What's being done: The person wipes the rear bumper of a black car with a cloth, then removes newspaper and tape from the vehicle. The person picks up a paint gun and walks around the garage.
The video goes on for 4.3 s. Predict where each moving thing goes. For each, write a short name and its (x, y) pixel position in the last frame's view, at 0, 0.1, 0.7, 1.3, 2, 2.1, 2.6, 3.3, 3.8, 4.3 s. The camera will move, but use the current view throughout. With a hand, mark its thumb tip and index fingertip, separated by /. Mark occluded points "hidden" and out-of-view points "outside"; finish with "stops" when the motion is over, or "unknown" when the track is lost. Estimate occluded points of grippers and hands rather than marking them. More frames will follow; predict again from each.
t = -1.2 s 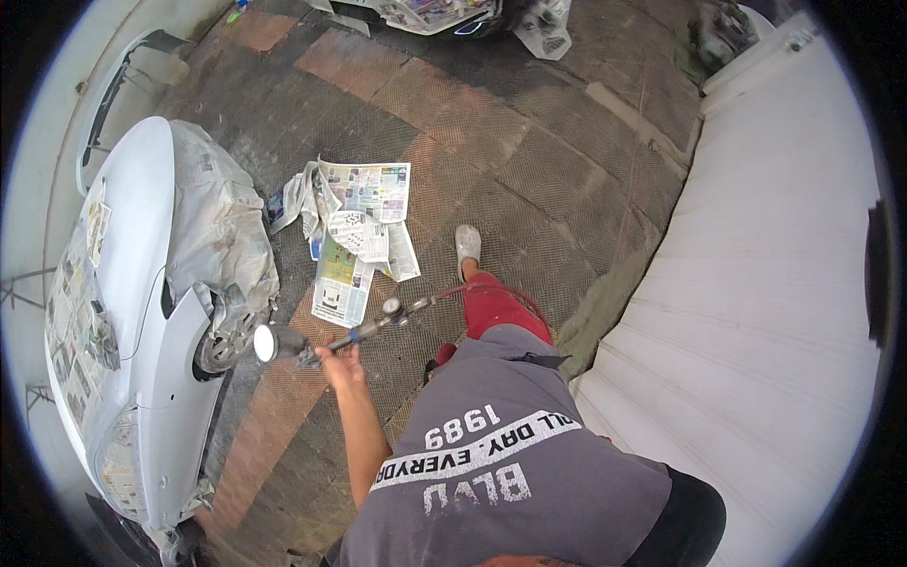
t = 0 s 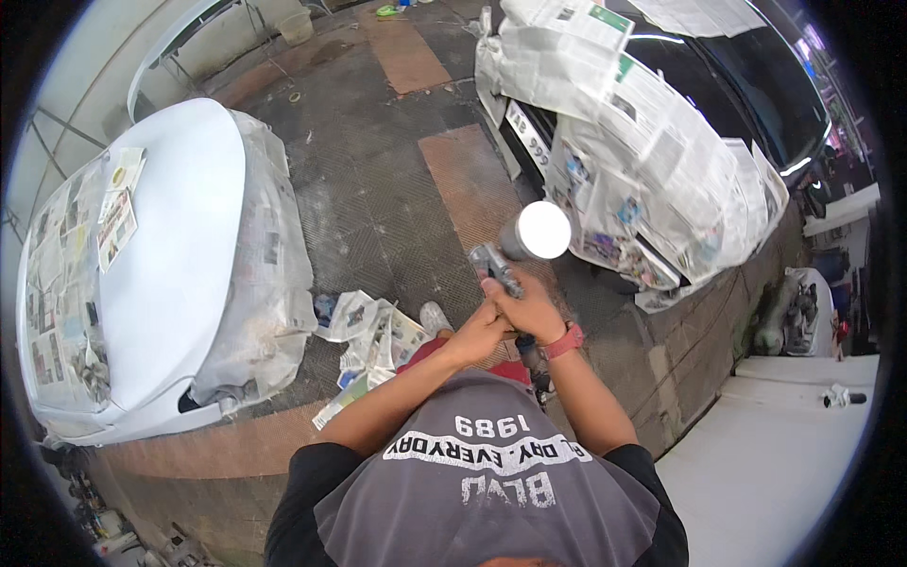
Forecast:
paint spray gun with cup and air hose: (510, 252) (501, 238) (394, 28) outside outside outside outside (455, 7) (454, 20) (460, 10)
left hand: (506, 313)/(505, 291) (506, 291)/(505, 267) (391, 83)/(404, 88) (370, 15)/(378, 18) outside outside outside (418, 12)/(419, 18) (422, 22)/(421, 27) (423, 11)/(423, 16)
right hand: (481, 303)/(489, 269) (481, 260)/(481, 245) (383, 29)/(380, 37) outside outside outside outside outside/(445, 2) (452, 7)/(450, 15) outside/(450, 4)

